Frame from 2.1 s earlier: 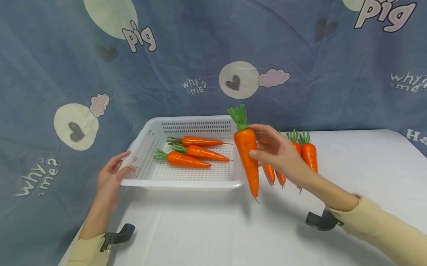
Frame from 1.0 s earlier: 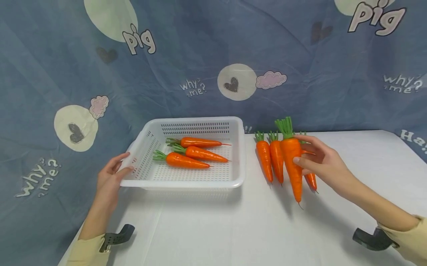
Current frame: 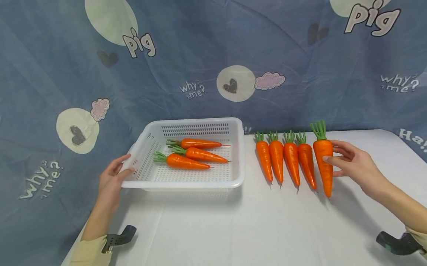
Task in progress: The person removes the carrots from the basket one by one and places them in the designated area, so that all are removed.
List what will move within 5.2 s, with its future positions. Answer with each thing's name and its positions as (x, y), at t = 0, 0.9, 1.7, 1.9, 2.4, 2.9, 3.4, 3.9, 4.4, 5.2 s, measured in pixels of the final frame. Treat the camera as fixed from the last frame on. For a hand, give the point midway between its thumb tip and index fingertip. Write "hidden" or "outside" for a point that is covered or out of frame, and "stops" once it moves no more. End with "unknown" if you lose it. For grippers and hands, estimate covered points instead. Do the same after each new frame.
right hand: (319, 149) (319, 152) (317, 152) (317, 153) (316, 153) (319, 152) (321, 148) (300, 152) (277, 157) (238, 163)

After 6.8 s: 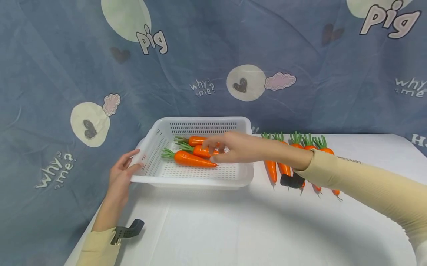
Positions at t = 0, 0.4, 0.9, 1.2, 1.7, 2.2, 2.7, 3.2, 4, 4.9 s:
orange carrot with green top: (191, 160) (191, 160) (191, 160) (191, 160) (190, 160) (187, 164) (184, 168) (186, 168) (185, 146) (187, 133)
right hand: (202, 155) (188, 143) (173, 137) (172, 143) (170, 153) (171, 157) (170, 164) (171, 167) (170, 144) (172, 127)

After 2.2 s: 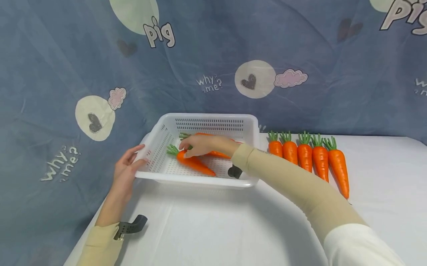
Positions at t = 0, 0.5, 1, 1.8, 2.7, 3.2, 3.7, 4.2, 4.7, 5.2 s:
orange carrot with green top: (192, 162) (189, 165) (190, 165) (191, 143) (193, 131) (199, 126) (213, 134) (224, 148) (234, 153) (253, 156)
right hand: (176, 154) (175, 161) (176, 164) (176, 141) (178, 124) (186, 117) (200, 122) (211, 134) (222, 139) (241, 141)

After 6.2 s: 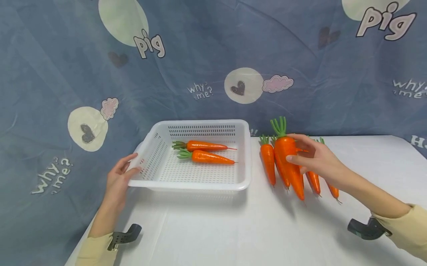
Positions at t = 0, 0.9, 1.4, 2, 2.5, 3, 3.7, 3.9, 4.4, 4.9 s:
orange carrot with green top: (289, 160) (334, 164) (348, 164) (350, 169) (348, 169) (345, 168) (348, 169) (347, 168) stops
right hand: (279, 147) (325, 149) (337, 150) (339, 157) (338, 158) (337, 157) (338, 158) (339, 158) (337, 159) (343, 153)

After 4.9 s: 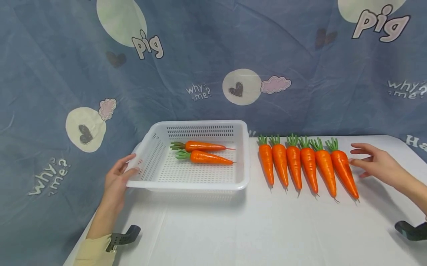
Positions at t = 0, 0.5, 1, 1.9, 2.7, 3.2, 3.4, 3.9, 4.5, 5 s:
right hand: (340, 153) (327, 151) (307, 150) (273, 151) (248, 150) (226, 149) (219, 150) (208, 151) (199, 151) (195, 154)

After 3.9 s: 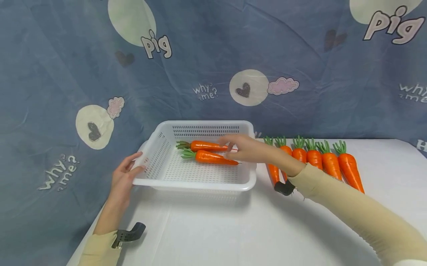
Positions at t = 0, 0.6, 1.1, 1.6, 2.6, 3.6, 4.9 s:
orange carrot with green top: (211, 157) (211, 157) (211, 157) (209, 162) (206, 161) (203, 137) (227, 133)
right hand: (214, 151) (205, 151) (201, 154) (200, 161) (198, 158) (198, 133) (222, 124)

